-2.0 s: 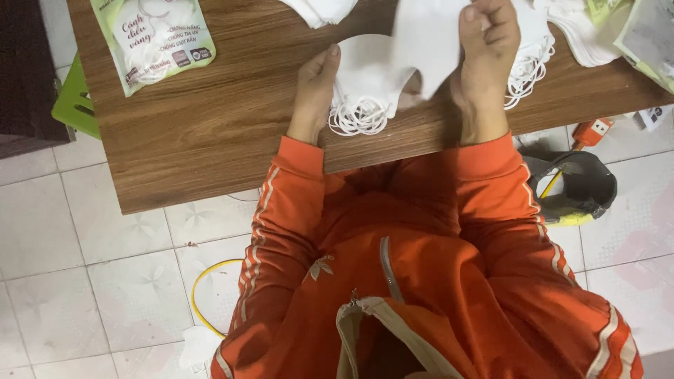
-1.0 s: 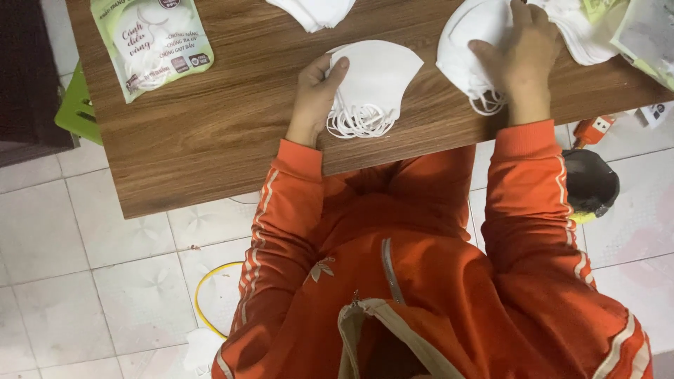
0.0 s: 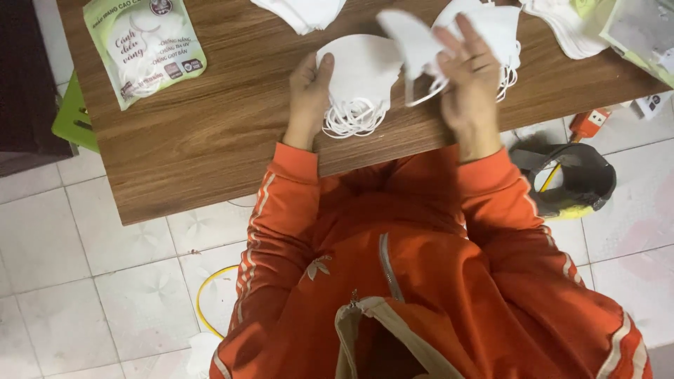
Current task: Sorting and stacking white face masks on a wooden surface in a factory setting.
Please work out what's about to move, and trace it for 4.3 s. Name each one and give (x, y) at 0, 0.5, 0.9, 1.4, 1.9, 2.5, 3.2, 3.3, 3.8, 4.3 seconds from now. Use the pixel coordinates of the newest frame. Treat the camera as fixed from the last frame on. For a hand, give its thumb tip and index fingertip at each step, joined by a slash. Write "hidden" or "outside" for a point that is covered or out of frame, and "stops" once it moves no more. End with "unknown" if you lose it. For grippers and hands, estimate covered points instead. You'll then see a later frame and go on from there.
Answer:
white face mask: (413, 44) (363, 69) (364, 71) (367, 75) hidden hidden hidden hidden hidden hidden
white face mask: hidden (472, 44) (472, 44) (478, 42) (377, 64) (371, 78) (371, 72) (366, 79) hidden hidden
white face mask: hidden hidden hidden hidden (472, 41) (464, 44) (438, 27) (410, 33) (365, 68) (366, 77)
left hand: (328, 60)/(335, 51) (319, 52)/(333, 43) (339, 69)/(328, 30) (340, 71)/(348, 56) (339, 59)/(344, 54) (340, 63)/(342, 59) (343, 69)/(346, 55) (341, 63)/(345, 50) (338, 61)/(336, 49) (345, 73)/(324, 25)
right hand: (443, 55)/(460, 17) (379, 90)/(395, 47) (476, 31)/(494, 10) (499, 34)/outside (396, 66)/(404, 62) (468, 50)/(500, 5) (486, 20)/(499, 3) (453, 39)/(458, 23) (413, 72)/(415, 68) (472, 52)/(494, 12)

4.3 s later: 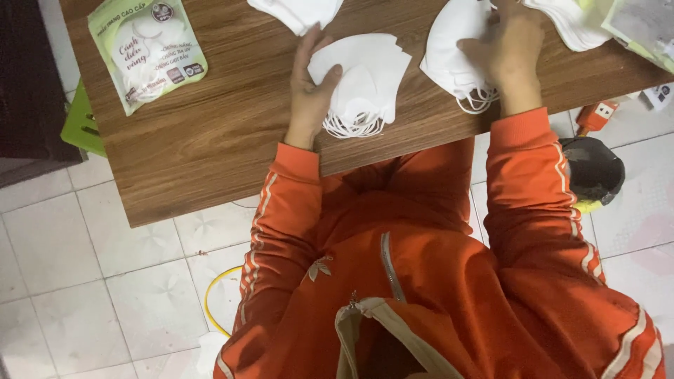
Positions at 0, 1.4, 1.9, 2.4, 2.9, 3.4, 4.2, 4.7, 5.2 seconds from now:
stack of white face masks: (358, 86) (364, 88) (363, 88) (363, 98) (364, 98) (361, 90) (359, 92) (370, 104) (383, 104)
white face mask: (461, 42) (368, 78) (367, 73) hidden hidden hidden hidden hidden hidden
white face mask: hidden (458, 54) (466, 44) (383, 57) (381, 71) (351, 42) hidden hidden hidden
white face mask: hidden hidden hidden (471, 54) (471, 54) (455, 60) (452, 44) (400, 69) (402, 81)
left hand: (339, 73)/(315, 26) (340, 69)/(342, 74) (343, 73)/(342, 72) (335, 63)/(348, 60) (346, 71)/(353, 69) (315, 58)/(323, 48) (337, 87)/(331, 68) (347, 87)/(360, 74) (361, 88)/(375, 80)
right hand: (469, 46)/(490, 4) (467, 44)/(494, 15) (481, 24)/(487, 4) (401, 45)/(404, 35) (397, 66)/(397, 53) (464, 64)/(490, 29) (480, 40)/(491, 32) (427, 73)/(438, 77) (429, 84)/(438, 85)

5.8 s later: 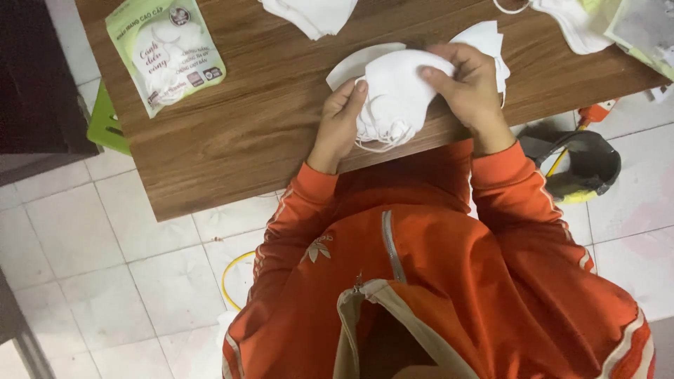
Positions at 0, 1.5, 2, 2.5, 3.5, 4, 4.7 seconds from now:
stack of white face masks: (388, 95) (385, 91) (378, 96) (376, 90) (375, 89) (310, 69) (372, 90)
stack of white face masks: hidden hidden hidden hidden hidden (408, 73) (476, 58)
white face mask: (402, 89) (388, 84) hidden hidden hidden hidden hidden
white face mask: (480, 48) (472, 65) (416, 62) (378, 82) hidden hidden hidden
white face mask: hidden hidden (489, 42) (465, 62) (377, 80) hidden hidden
left hand: (362, 86)/(374, 79) (351, 87)/(357, 70) (358, 80)/(361, 65) (336, 79)/(337, 73) (341, 77)/(341, 66) (276, 79)/(272, 60) (347, 96)/(350, 74)
right hand: (424, 74)/(428, 53) (488, 55)/(504, 31) (446, 57)/(451, 38) (476, 45)/(496, 19) (398, 70)/(403, 57) (387, 113)/(385, 95) (473, 58)/(495, 7)

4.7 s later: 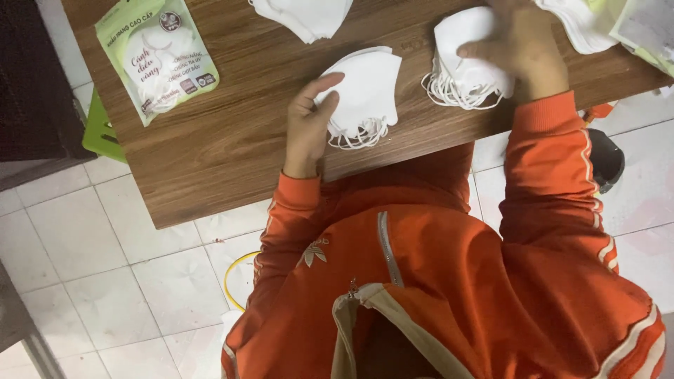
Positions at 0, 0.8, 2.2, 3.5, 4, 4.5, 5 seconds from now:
stack of white face masks: (360, 93) (362, 84) (363, 100) (365, 108) (349, 101) (364, 102) (366, 104)
white face mask: hidden (481, 51) (472, 56) (371, 106) (394, 90) (366, 98) (368, 98)
left hand: (335, 99)/(337, 77) (333, 88)/(334, 78) (330, 91)/(335, 85) (330, 89)/(345, 84) (315, 87)/(328, 78) (331, 92)/(338, 84) (332, 91)/(339, 83)
right hand: (466, 54)/(489, 1) (377, 127)/(370, 117) (469, 62)/(492, 14) (379, 82)/(382, 62) (421, 67)/(422, 50) (429, 55)/(441, 27) (461, 55)/(479, 22)

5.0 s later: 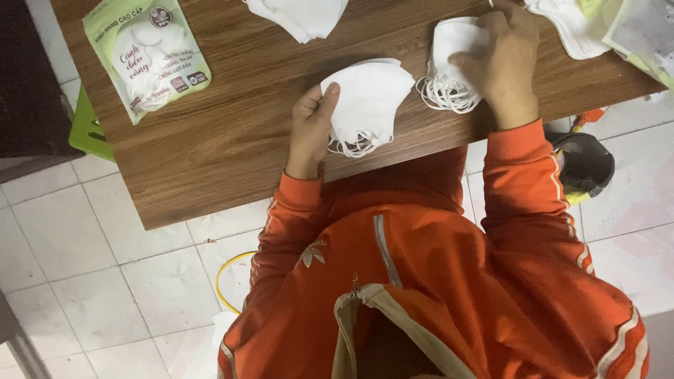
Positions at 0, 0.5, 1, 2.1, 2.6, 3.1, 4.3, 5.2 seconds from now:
stack of white face masks: (366, 103) (366, 107) (368, 105) (376, 105) (379, 102) (381, 88) (377, 94) (377, 99)
white face mask: (468, 53) (394, 101) (372, 103) hidden hidden hidden hidden hidden
white face mask: hidden (478, 49) (467, 51) (383, 99) (382, 96) hidden hidden hidden
white face mask: hidden hidden hidden (481, 51) (472, 52) (470, 52) (379, 90) hidden
white face mask: hidden hidden hidden hidden hidden hidden (474, 55) (389, 97)
left hand: (333, 89)/(340, 81) (339, 88)/(347, 82) (339, 90)/(344, 85) (346, 87)/(352, 73) (351, 85)/(352, 76) (356, 74)/(357, 63) (342, 85)/(349, 76) (354, 89)/(362, 78)
right hand: (461, 56)/(480, 24) (406, 70)/(412, 64) (447, 49)/(465, 13) (393, 79)/(395, 70) (465, 58)/(490, 5) (467, 57)/(489, 21) (490, 46)/(492, 31) (403, 76)/(405, 69)

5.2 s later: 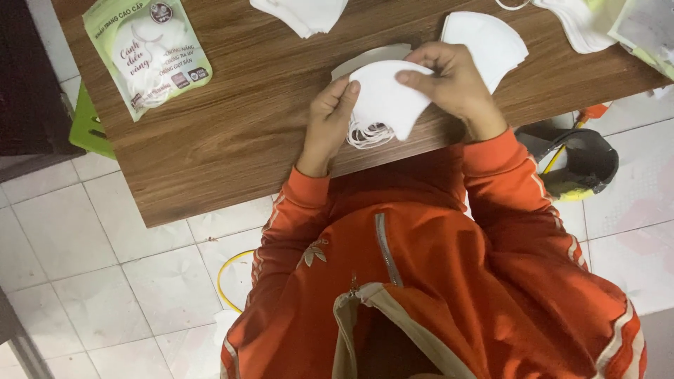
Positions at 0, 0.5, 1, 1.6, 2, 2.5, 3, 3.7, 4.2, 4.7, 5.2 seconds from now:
white face mask: (484, 48) (474, 50) (473, 55) (394, 106) (376, 94) (374, 94) hidden hidden hidden hidden hidden
white face mask: hidden hidden hidden (483, 51) (474, 51) (471, 46) (386, 96) (380, 91) (378, 90) hidden hidden
white face mask: hidden hidden hidden hidden hidden hidden (487, 50) (476, 53) (483, 55) (392, 94) (380, 93)
left hand: (354, 88)/(362, 76) (343, 84)/(353, 73) (340, 85)/(346, 72) (362, 96)/(366, 83) (337, 85)/(342, 74) (343, 87)/(344, 74) (352, 87)/(356, 77) (343, 87)/(345, 74) (342, 86)/(344, 73) (349, 87)/(353, 75) (349, 91)/(349, 74)
right hand: (403, 73)/(406, 67) (462, 57)/(490, 15) (490, 43)/(501, 32) (396, 86)/(400, 76) (467, 59)/(494, 16) (493, 36)/(505, 25) (395, 78)/(399, 73) (472, 61)/(496, 16) (485, 56)/(508, 36) (394, 95)/(404, 66) (420, 63)/(434, 38)

